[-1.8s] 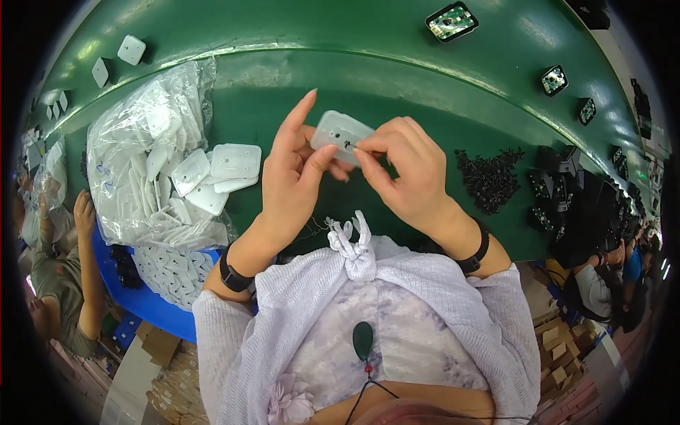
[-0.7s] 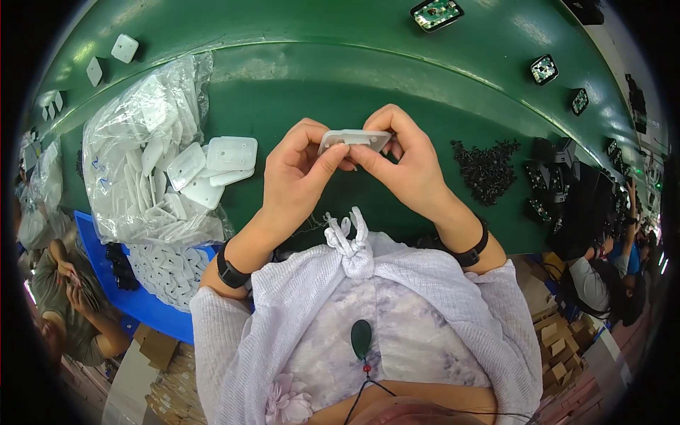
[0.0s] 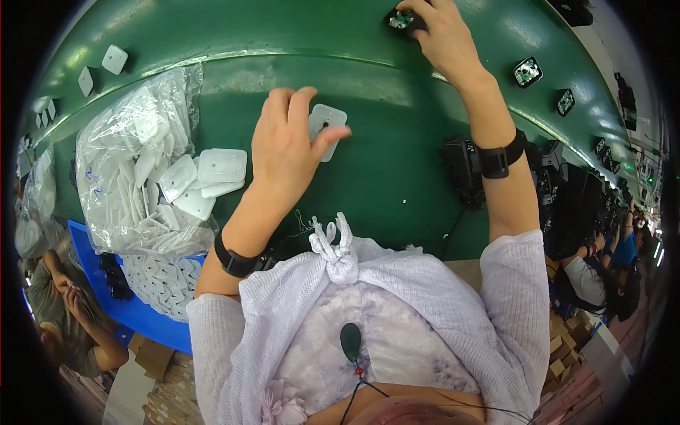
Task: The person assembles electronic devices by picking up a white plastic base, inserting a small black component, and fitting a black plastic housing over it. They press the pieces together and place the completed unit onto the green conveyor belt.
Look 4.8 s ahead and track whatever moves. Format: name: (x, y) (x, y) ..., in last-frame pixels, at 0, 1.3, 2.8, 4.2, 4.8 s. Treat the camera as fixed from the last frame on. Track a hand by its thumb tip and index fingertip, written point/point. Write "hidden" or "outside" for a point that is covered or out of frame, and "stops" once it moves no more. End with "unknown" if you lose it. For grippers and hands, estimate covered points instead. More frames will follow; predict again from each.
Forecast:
white plastic base: (327, 130) hidden (358, 24) (321, 28) (321, 28)
white plastic base: (222, 166) (222, 166) (227, 163) (352, 169) (340, 142)
black housing with circuit board: (404, 20) (311, 145) hidden hidden hidden
left hand: (334, 124)/(316, 94) (293, 163)/(313, 129) (235, 162)/(215, 136) (346, 158)/(350, 147) (336, 163)/(337, 141)
right hand: (413, 30)/(406, 9) (358, 147)/(325, 125) (364, 15)/(372, 2) (358, 149)/(361, 138) (352, 153)/(359, 148)

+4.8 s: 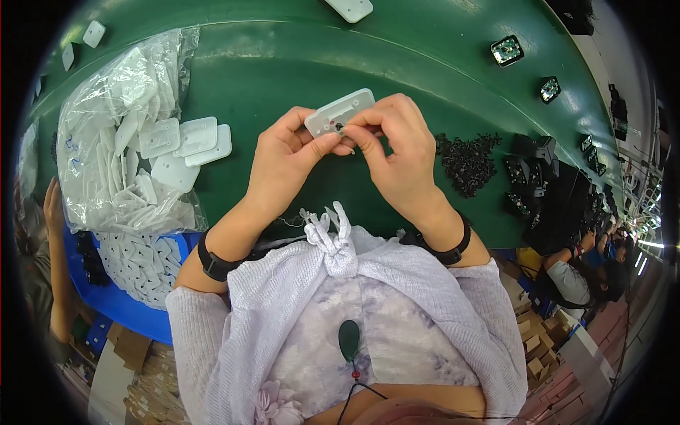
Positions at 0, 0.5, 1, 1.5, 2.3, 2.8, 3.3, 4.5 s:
white plastic base: (339, 113) (332, 109) (331, 120) (325, 115) (347, 106) (319, 110) hidden (410, 46)
black housing with circuit board: (507, 50) (507, 50) (507, 50) (507, 50) (466, 73) (355, 112) (333, 112) (402, 20)
small black component: (339, 126) (331, 121) (324, 116) (317, 111) (344, 106) hidden hidden hidden
left hand: (332, 134)/(334, 113) (325, 132)/(328, 123) (316, 132)/(318, 131) (294, 92)/(303, 88) (322, 125)/(337, 87) (294, 120)/(314, 82) (296, 130)/(323, 96) (262, 117)/(240, 97)
right hand: (351, 124)/(359, 120) (335, 117)/(343, 118) (340, 128)/(365, 103) (370, 112)/(392, 90) (457, 74)/(471, 55) (373, 132)/(366, 99) (354, 127)/(339, 100) (412, 39)/(411, 12)

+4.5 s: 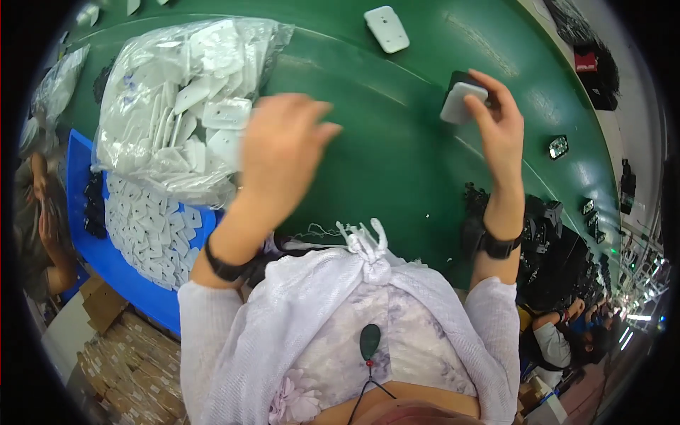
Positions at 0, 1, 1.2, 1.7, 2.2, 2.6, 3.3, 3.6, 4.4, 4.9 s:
white plastic base: (463, 103) (471, 67) stops
white plastic base: (226, 114) (222, 93) (343, 133) (409, 169) (409, 149) (411, 144) (409, 157) (411, 164) (367, 130) (416, 153)
black housing with circuit board: (558, 147) (558, 147) (558, 147) (558, 147) (558, 147) (558, 147) (558, 147) (558, 147) (518, 106) (461, 143)
small black component: hidden hidden hidden (436, 170) (409, 153) (402, 149) (403, 161) (393, 149) (370, 124) (420, 155)
left hand: (334, 128)/(321, 104) (214, 103)/(201, 98) (331, 137)/(328, 121) (403, 165)/(410, 159) (398, 154)/(404, 146) (391, 153)/(398, 144) (396, 165)/(394, 161) (392, 161)/(399, 158) (363, 150)/(369, 108) (385, 151)/(411, 123)
right hand: (467, 97)/(470, 74) (474, 185)/(481, 175) (464, 185)/(468, 182) (443, 169)/(446, 165) (418, 157)/(416, 156) (411, 160)/(416, 154) (412, 167)/(425, 161) (409, 170)/(424, 171) (510, 99)/(520, 90) (464, 163)/(477, 138)

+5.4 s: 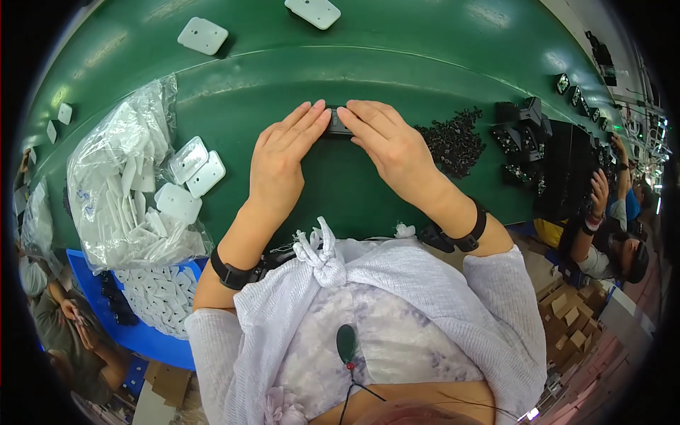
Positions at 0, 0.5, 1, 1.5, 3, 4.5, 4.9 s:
white plastic base: hidden hidden hidden hidden hidden (417, 10) (396, 4)
left hand: (299, 140)/(327, 112) (306, 148)/(328, 113) (306, 150)/(327, 115) (298, 128)/(318, 104) (327, 140)/(334, 99) (190, 163)/(165, 156) (187, 163)/(168, 158)
right hand: (360, 139)/(344, 111) (366, 138)/(346, 110) (368, 133)/(343, 109) (366, 133)/(346, 107) (364, 128)/(348, 102) (412, 0)/outside (423, 91)/(422, 77)

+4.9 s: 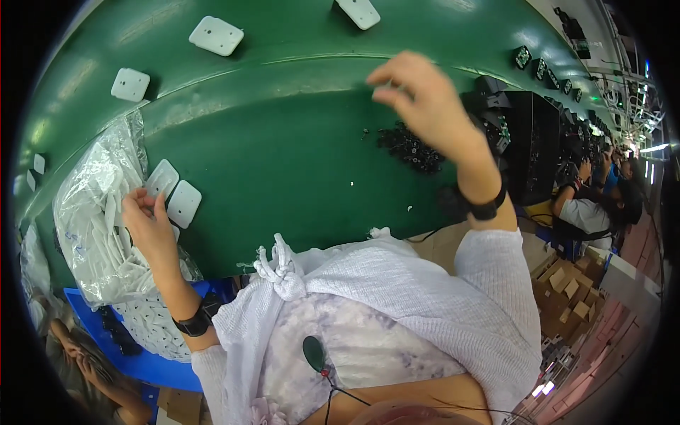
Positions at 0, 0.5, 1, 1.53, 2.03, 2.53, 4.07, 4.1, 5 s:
white plastic base: (184, 203) (184, 203) (184, 203) (184, 203) (208, 183) (275, 163) (272, 166) (276, 165) (249, 142)
small black component: hidden hidden (330, 126) (312, 139) (286, 155) (279, 164) (272, 170) (277, 170) (242, 136)
left hand: (163, 192)/(145, 189) (163, 180)/(147, 177) (171, 186)/(148, 174) (182, 205)/(153, 197) (206, 198)/(201, 184) (274, 170)/(276, 162) (263, 175)/(264, 172) (265, 175)/(266, 172) (225, 121)/(229, 115)
right hand: (382, 92)/(379, 78) (356, 142)/(354, 135) (341, 126)/(336, 119) (320, 137)/(314, 131) (296, 156)/(294, 154) (287, 164)/(289, 160) (293, 166)/(299, 140) (295, 167)/(299, 138) (459, 124)/(463, 110)

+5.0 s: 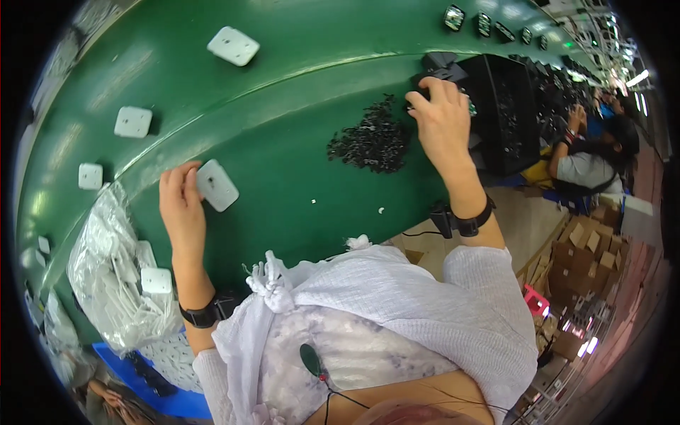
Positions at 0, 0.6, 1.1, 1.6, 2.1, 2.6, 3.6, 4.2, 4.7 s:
white plastic base: (217, 185) (228, 178) (219, 190) (230, 182) (243, 173) (282, 84) (282, 44) stops
white plastic base: (156, 280) (156, 280) (156, 280) (156, 280) (156, 280) (156, 280) (156, 280) (161, 242) (230, 204)
black housing with circuit board: (423, 93) (284, 140) (225, 186) (229, 184) (218, 170) (251, 80) hidden (244, 71) (244, 71)
small black component: (210, 181) (231, 175) hidden hidden hidden hidden hidden hidden hidden
left hand: (191, 171)/(194, 165) (228, 198)/(209, 170) (215, 204)/(206, 174) (224, 211)/(220, 178) (238, 189)/(236, 182) (173, 250)/(165, 235) (145, 287)/(142, 264) (161, 268)/(155, 256) (217, 213)/(214, 196)
right hand: (415, 111)/(413, 95) (297, 149)/(278, 118) (258, 180)/(235, 168) (259, 182)/(232, 175) (240, 176)/(227, 143) (278, 78)/(272, 54) (353, 109)/(352, 101) (357, 127)/(358, 123) (257, 173)/(247, 171)

